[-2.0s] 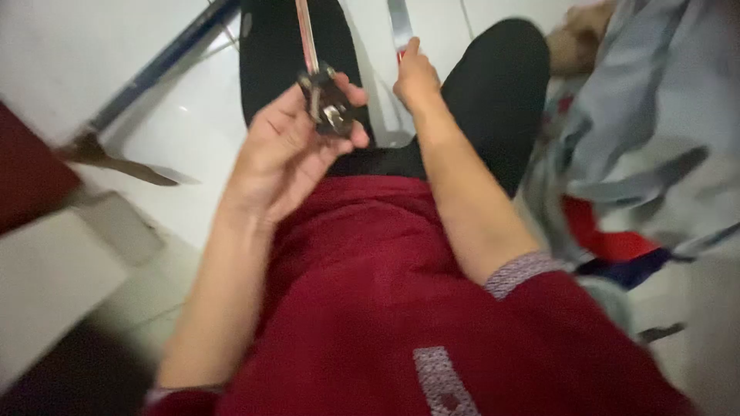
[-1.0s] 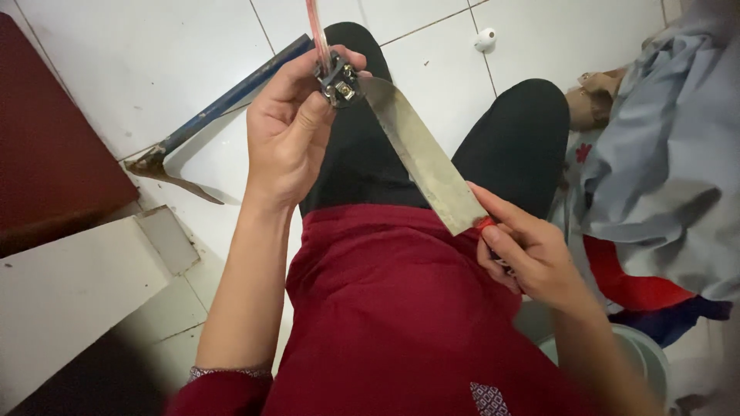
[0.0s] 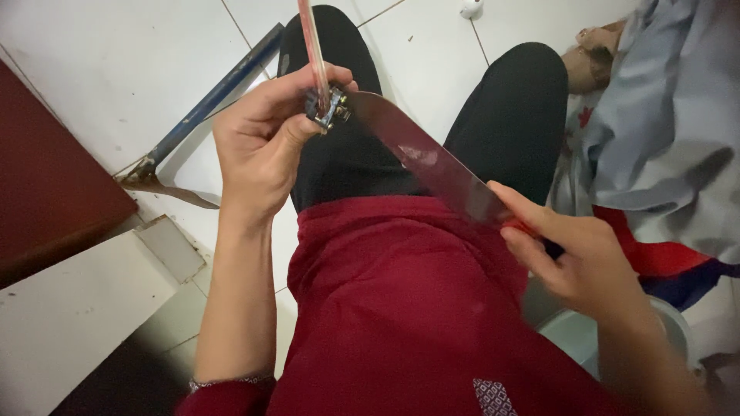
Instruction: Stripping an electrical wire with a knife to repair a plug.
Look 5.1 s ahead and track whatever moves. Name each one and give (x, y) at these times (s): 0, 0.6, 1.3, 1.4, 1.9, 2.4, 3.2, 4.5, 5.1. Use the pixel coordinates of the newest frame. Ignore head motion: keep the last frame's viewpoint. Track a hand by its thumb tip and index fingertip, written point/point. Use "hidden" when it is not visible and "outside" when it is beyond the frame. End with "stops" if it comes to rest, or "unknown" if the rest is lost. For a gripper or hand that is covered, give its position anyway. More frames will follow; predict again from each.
black electrical plug with attached red translucent wire: (327, 107) (337, 113) (340, 127) (345, 124) (352, 128) (361, 134) (360, 144) (373, 133) (364, 128)
kitchen knife with red and black handle: (449, 176) (478, 183) (469, 215) (466, 215) (468, 216) (474, 222) (495, 220) (486, 219) (492, 232)
left hand: (321, 125)/(325, 81) (323, 126)/(335, 88) (334, 136)/(339, 100) (335, 139)/(343, 98) (338, 142)/(347, 105) (345, 147)/(354, 114) (346, 159)/(358, 119) (360, 146)/(362, 112) (350, 132)/(354, 107)
right hand: (507, 239)/(498, 184) (534, 247)/(516, 217) (548, 258)/(520, 216) (542, 257)/(516, 216) (544, 252)/(516, 214) (547, 248)/(520, 222) (553, 294)/(546, 269) (552, 284)/(542, 250) (565, 274)/(571, 303)

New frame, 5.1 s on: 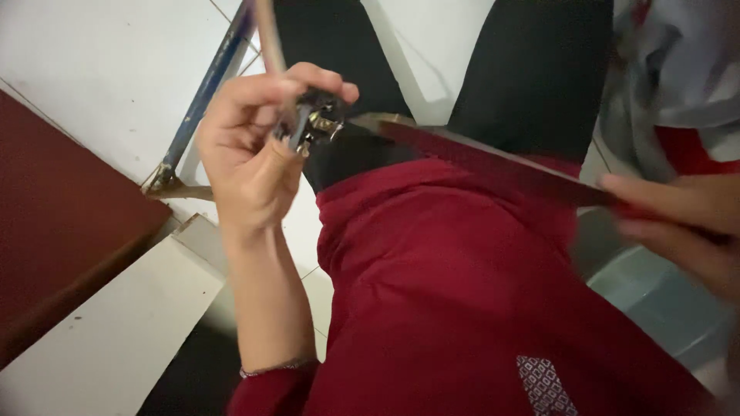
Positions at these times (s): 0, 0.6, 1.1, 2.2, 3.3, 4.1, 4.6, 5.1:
black electrical plug with attached red translucent wire: (314, 120) (327, 122) (343, 130) (306, 115) (338, 136) (322, 133) (330, 135) (332, 138)
kitchen knife with red and black handle: (520, 176) (502, 178) (502, 186) (537, 165) (505, 185) (491, 194) (485, 187) (504, 171)
left hand: (299, 130)/(295, 98) (305, 140)/(298, 102) (320, 141)/(315, 111) (304, 128)/(293, 91) (319, 149)/(311, 110) (313, 132)/(296, 115) (316, 144)/(302, 111) (310, 147)/(306, 112)
right hand: (613, 210)/(623, 241) (599, 221)/(566, 180) (593, 226)/(564, 189) (617, 220)/(614, 244) (585, 233)/(557, 193) (585, 236)/(565, 200) (583, 232)/(555, 191) (582, 218)/(595, 225)

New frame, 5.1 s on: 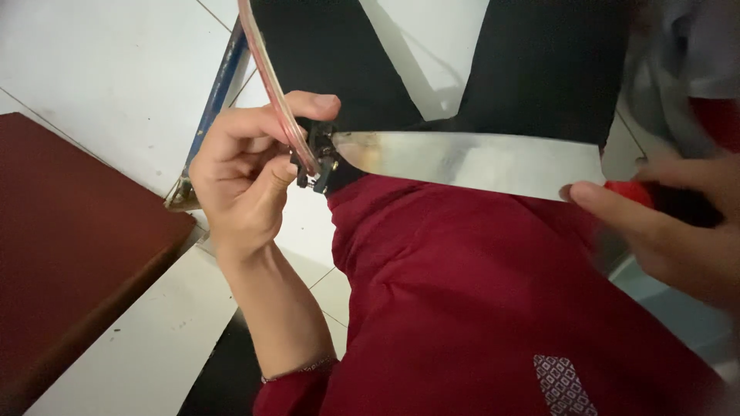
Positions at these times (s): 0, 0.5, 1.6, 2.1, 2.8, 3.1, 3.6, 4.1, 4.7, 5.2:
black electrical plug with attached red translucent wire: (317, 153) (310, 156) (306, 155) (303, 157) (312, 164) (322, 144) (287, 134) (336, 170) (338, 173) (343, 175)
kitchen knife with red and black handle: (509, 165) (490, 182) (484, 185) (497, 186) (527, 172) (540, 172) (536, 118) (494, 200) stops
left hand: (295, 164)/(290, 129) (289, 159)/(279, 132) (286, 163)/(274, 132) (281, 168)/(272, 133) (288, 175)/(293, 124) (310, 163)/(303, 111) (279, 150)/(260, 117) (309, 179)/(296, 144) (312, 181)/(299, 148) (314, 182)/(308, 148)
right hand: (594, 209)/(609, 215) (591, 229)/(556, 182) (590, 224)/(557, 182) (624, 234)/(592, 201) (616, 210)/(607, 192) (641, 258)/(608, 239) (634, 219)/(621, 194) (591, 226)/(556, 201) (587, 220)/(552, 192) (589, 220)/(552, 196)

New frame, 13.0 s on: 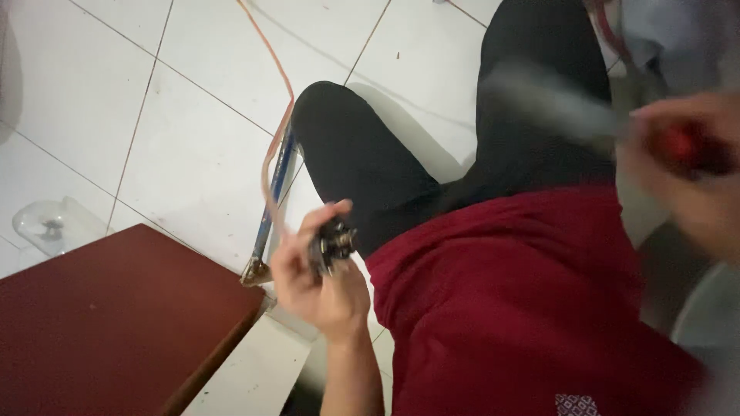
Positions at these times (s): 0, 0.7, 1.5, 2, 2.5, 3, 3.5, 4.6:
black electrical plug with attached red translucent wire: (332, 245) (365, 207) (370, 222) (362, 218) (361, 222) (361, 232) (357, 234) (364, 228)
kitchen knife with red and black handle: hidden (407, 105) (406, 184) (383, 268) (386, 149) (312, 230) (307, 267) (338, 308)
left hand: (340, 251)/(312, 234) (362, 224)/(351, 196) (334, 208)/(372, 196) (319, 198)/(366, 201) (315, 207)/(363, 205) (320, 214)/(369, 207) stops

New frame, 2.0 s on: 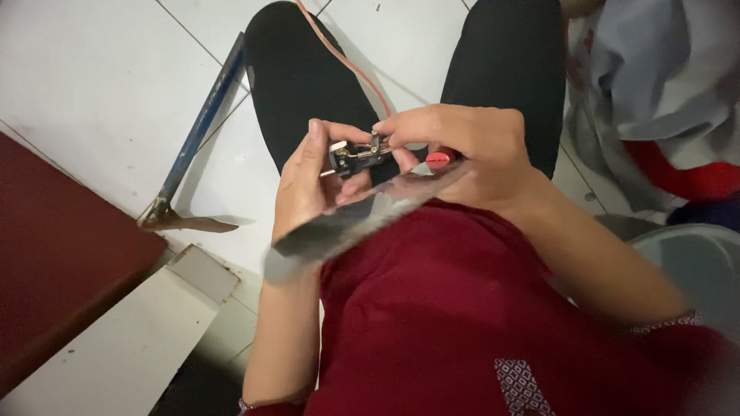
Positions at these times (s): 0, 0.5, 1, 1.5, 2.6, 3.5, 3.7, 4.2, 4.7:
black electrical plug with attached red translucent wire: (357, 156) (355, 161) (360, 167) (358, 166) (366, 163) (393, 152) (413, 154) (375, 169) (370, 172)
kitchen knife with red and black handle: (372, 215) (407, 84) (306, 147) (298, 185) (326, 243) (479, 5) outside (451, 34) (417, 74)
left hand: (310, 121)/(360, 142) (306, 128)/(359, 144) (315, 135)/(369, 146) (318, 134)/(370, 156) (317, 138)/(366, 153) (361, 147)/(379, 112) (389, 154)/(417, 141) (350, 169)/(391, 155) (347, 161)/(402, 133)
right hand: (388, 169)/(389, 130) (397, 160)/(393, 138) (387, 172)/(387, 145) (394, 170)/(394, 154) (392, 162)/(388, 152) (423, 100)/(430, 78) (430, 108)/(440, 64) (392, 138)/(397, 95) (378, 124)/(391, 87)

